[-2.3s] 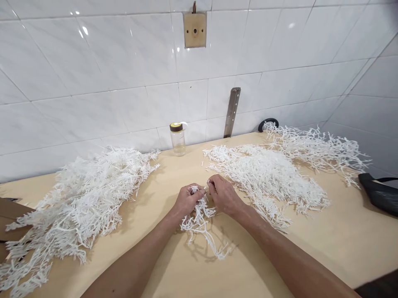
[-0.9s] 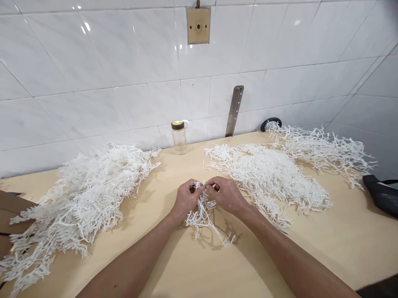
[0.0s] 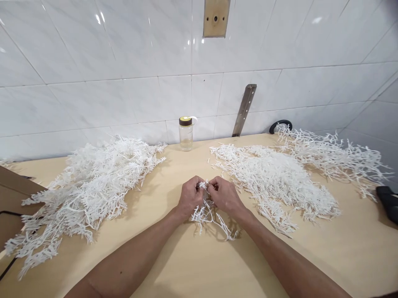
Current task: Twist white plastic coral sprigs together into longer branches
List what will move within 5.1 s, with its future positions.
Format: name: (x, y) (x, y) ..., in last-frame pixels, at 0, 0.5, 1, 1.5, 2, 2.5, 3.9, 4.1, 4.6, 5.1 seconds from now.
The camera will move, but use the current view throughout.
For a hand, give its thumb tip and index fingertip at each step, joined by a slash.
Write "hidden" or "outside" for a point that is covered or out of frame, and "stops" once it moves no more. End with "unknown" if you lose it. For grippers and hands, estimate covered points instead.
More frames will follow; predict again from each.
left hand: (203, 189)/(207, 189) (203, 187)/(205, 188) (212, 184)/(208, 188) (212, 182)/(206, 184) (214, 186)/(208, 184) (210, 186)/(207, 190) (211, 184)/(207, 186) (208, 185)/(206, 187) (210, 187)/(207, 189) (216, 190)/(214, 191)
right hand: (212, 186)/(209, 189) (211, 185)/(209, 189) (224, 178)/(222, 179) (229, 172)/(229, 170) (215, 186)/(211, 189) (216, 188)/(212, 192) (213, 187)/(210, 191) (213, 188)/(209, 193) (217, 184)/(215, 187) (232, 169)/(232, 170)

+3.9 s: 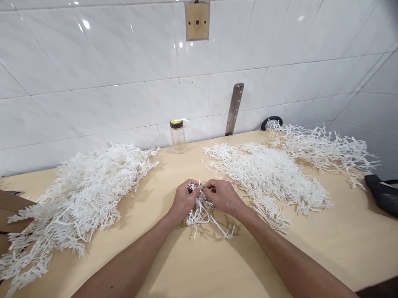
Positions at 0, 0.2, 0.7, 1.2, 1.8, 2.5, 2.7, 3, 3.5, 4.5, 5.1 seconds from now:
white plastic coral sprig: (202, 212) (202, 212) (204, 213) (202, 217) (205, 214) (204, 207) (204, 206) (206, 210) stops
left hand: (204, 186)/(201, 188) (202, 187)/(200, 189) (203, 189)/(201, 191) (209, 192)/(208, 192) (207, 191)/(202, 190) (199, 185)/(199, 185) (197, 185)/(198, 184) (198, 189)/(202, 184) (200, 180)/(201, 178) (203, 182)/(202, 186) (200, 181)/(198, 190)
right hand: (207, 189)/(204, 193) (207, 189)/(202, 194) (211, 185)/(209, 188) (224, 169)/(224, 170) (210, 183)/(207, 184) (209, 175)/(211, 187) (205, 179)/(205, 192) (203, 182)/(204, 189) (207, 179)/(208, 186) (207, 179)/(208, 187) (208, 180)/(205, 185)

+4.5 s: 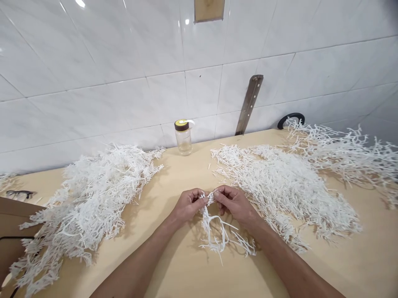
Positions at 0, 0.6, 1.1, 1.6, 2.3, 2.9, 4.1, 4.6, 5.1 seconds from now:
right hand: (215, 194)/(215, 200) (216, 195)/(212, 198) (212, 196)/(212, 196) (212, 198)/(212, 200) (214, 198)/(211, 200) (229, 184)/(230, 180) (215, 194)/(214, 198) (217, 192)/(213, 192) (211, 199)/(208, 201)

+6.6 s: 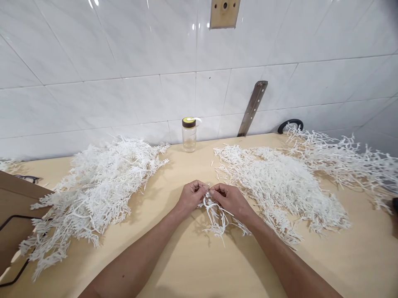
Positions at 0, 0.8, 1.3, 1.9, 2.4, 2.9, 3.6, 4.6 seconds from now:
right hand: (211, 192)/(210, 197) (214, 191)/(211, 192) (215, 191)/(212, 194) (214, 192)/(211, 195) (227, 184)/(225, 187) (214, 189)/(209, 187) (215, 193)/(214, 197) (230, 185)/(228, 187)

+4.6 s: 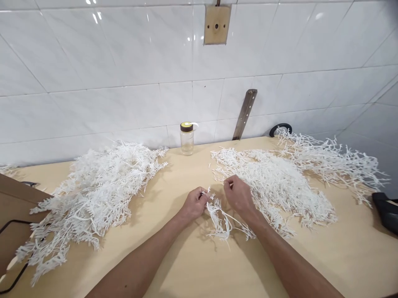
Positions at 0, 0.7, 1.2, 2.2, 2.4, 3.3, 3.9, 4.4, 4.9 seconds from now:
white plastic coral sprig: (219, 219) (215, 213) (214, 214) (212, 215) (212, 214) (215, 198) stops
left hand: (211, 192)/(207, 198) (207, 188)/(204, 196) (207, 188)/(203, 197) (208, 188)/(203, 195) (208, 188)/(203, 195) (203, 184)/(205, 188) (203, 187)/(202, 182) (208, 189)/(207, 190) (209, 189)/(210, 192)
right hand: (227, 185)/(225, 187) (211, 192)/(208, 192) (210, 193)/(209, 193) (209, 193)/(207, 194) (210, 193)/(208, 197) (232, 177)/(231, 174) (214, 192)/(218, 195) (216, 187)/(226, 196) (214, 190)/(225, 197)

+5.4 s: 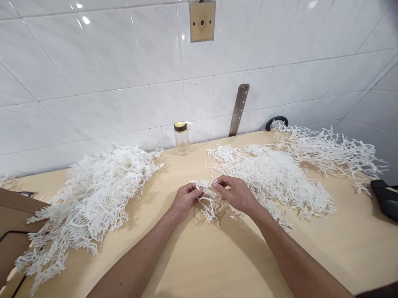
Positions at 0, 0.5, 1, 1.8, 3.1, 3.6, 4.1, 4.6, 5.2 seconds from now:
white plastic coral sprig: (209, 201) (203, 213) (205, 212) (202, 214) (203, 214) (203, 214) (202, 212) stops
left hand: (205, 189)/(203, 192) (204, 189)/(202, 193) (201, 185)/(201, 193) (204, 190)/(201, 195) (201, 183)/(197, 194) (202, 184)/(198, 193) (202, 184)/(197, 190) (198, 183)/(196, 186) (205, 187)/(202, 192)
right hand: (215, 184)/(216, 189) (213, 184)/(214, 188) (213, 185)/(212, 189) (212, 186)/(211, 188) (206, 192)/(204, 192) (205, 192)/(205, 196) (203, 196)/(204, 202) (203, 197)/(203, 202) (220, 181)/(219, 183)

